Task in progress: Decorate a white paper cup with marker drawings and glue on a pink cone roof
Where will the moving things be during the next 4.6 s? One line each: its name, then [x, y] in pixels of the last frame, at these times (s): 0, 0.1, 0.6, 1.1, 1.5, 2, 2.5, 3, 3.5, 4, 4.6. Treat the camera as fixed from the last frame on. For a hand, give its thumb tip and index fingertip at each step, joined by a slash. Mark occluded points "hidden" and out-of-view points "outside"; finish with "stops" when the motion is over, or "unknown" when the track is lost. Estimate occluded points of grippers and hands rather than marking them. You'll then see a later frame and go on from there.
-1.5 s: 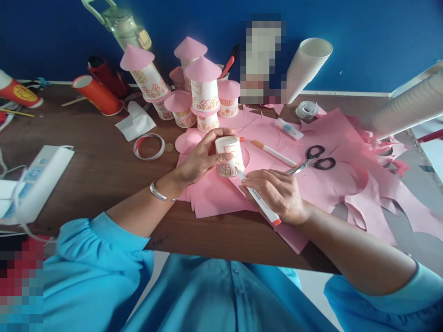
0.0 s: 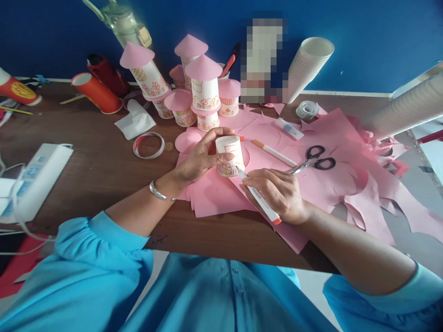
left hand: [236, 157]/[233, 135] [236, 157]/[233, 136] [234, 158]/[232, 135] [235, 157]/[233, 135] [236, 158]/[233, 136] [234, 154]/[232, 134] [227, 150]/[229, 136] [230, 148]/[228, 130] [230, 151]/[234, 133] stops

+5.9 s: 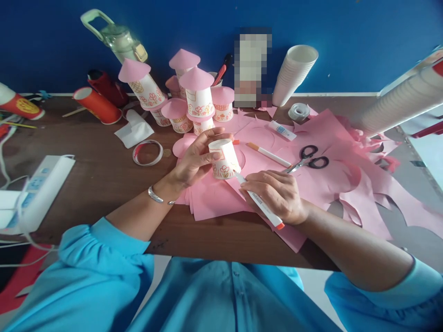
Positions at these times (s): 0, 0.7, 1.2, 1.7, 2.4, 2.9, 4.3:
left hand: [223, 153]/[223, 131] [226, 156]/[229, 135] [225, 157]/[229, 135] [224, 155]/[228, 135] [227, 158]/[223, 140] [224, 158]/[229, 142] [225, 159]/[230, 143]

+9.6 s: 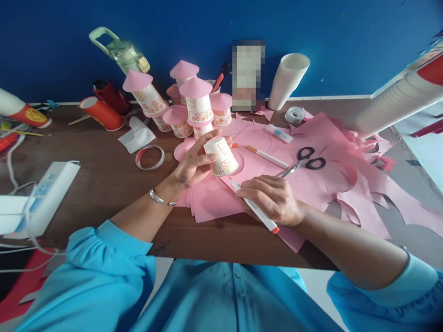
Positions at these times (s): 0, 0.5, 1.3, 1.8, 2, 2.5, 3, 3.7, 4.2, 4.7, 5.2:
white marker with red end: [254, 206] [253, 204] [253, 202] [252, 200] [255, 185] [258, 158] [260, 150] [290, 143] [292, 140] [290, 137] [284, 141]
red marker cap: [234, 145] [234, 145] [234, 145] [234, 145] [234, 145] [234, 145] [234, 145] [231, 141] [241, 132] [243, 134] [243, 136]
left hand: [218, 157]/[221, 133] [221, 167]/[224, 135] [217, 158]/[219, 140] [210, 158]/[218, 139] [212, 157]/[216, 138] [217, 157]/[217, 140] [232, 179]/[230, 145] [226, 143]/[229, 145] [245, 138]/[238, 133] [249, 142]/[240, 136] [250, 142]/[242, 136]
right hand: [239, 195]/[238, 198] [238, 194]/[237, 194] [240, 192]/[238, 192] [242, 190]/[236, 190] [255, 180]/[238, 175] [262, 168]/[244, 144] [264, 161]/[246, 142] [275, 136]/[268, 137] [275, 134]/[273, 137] [278, 135]/[272, 136] [276, 137]/[269, 137]

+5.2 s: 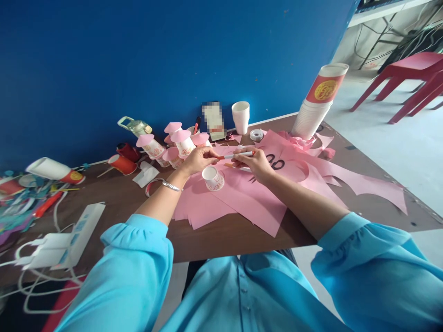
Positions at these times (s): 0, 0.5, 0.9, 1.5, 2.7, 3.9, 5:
white and blue glue stick: [243, 149] [243, 149] [243, 149] [244, 149] [218, 161] [214, 156] [214, 158]
left hand: [223, 161]/[219, 158] [220, 159]/[215, 158] [218, 189]/[219, 165] [205, 168]/[209, 157] [215, 164]/[218, 164] [213, 162]/[214, 161] [216, 165]/[216, 163]
right hand: [232, 154]/[234, 154] [234, 153]/[236, 157] [245, 153]/[240, 154] [251, 150]/[249, 149] [224, 142]/[220, 121] [217, 160]/[217, 163] [217, 162]/[214, 161]

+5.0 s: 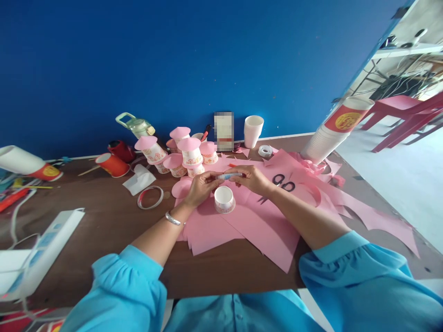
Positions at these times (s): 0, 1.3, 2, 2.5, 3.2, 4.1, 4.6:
white and blue glue stick: [228, 175] [230, 174] [230, 175] [250, 162] [227, 174] stops
left hand: [225, 180]/[223, 176] [224, 177]/[222, 180] [222, 176]/[219, 185] unknown
right hand: [227, 178]/[222, 174] [227, 175]/[226, 174] [226, 176]/[226, 174] [249, 160]/[246, 157] [230, 177]/[230, 172] [235, 170]/[235, 179] [232, 172]/[235, 179]

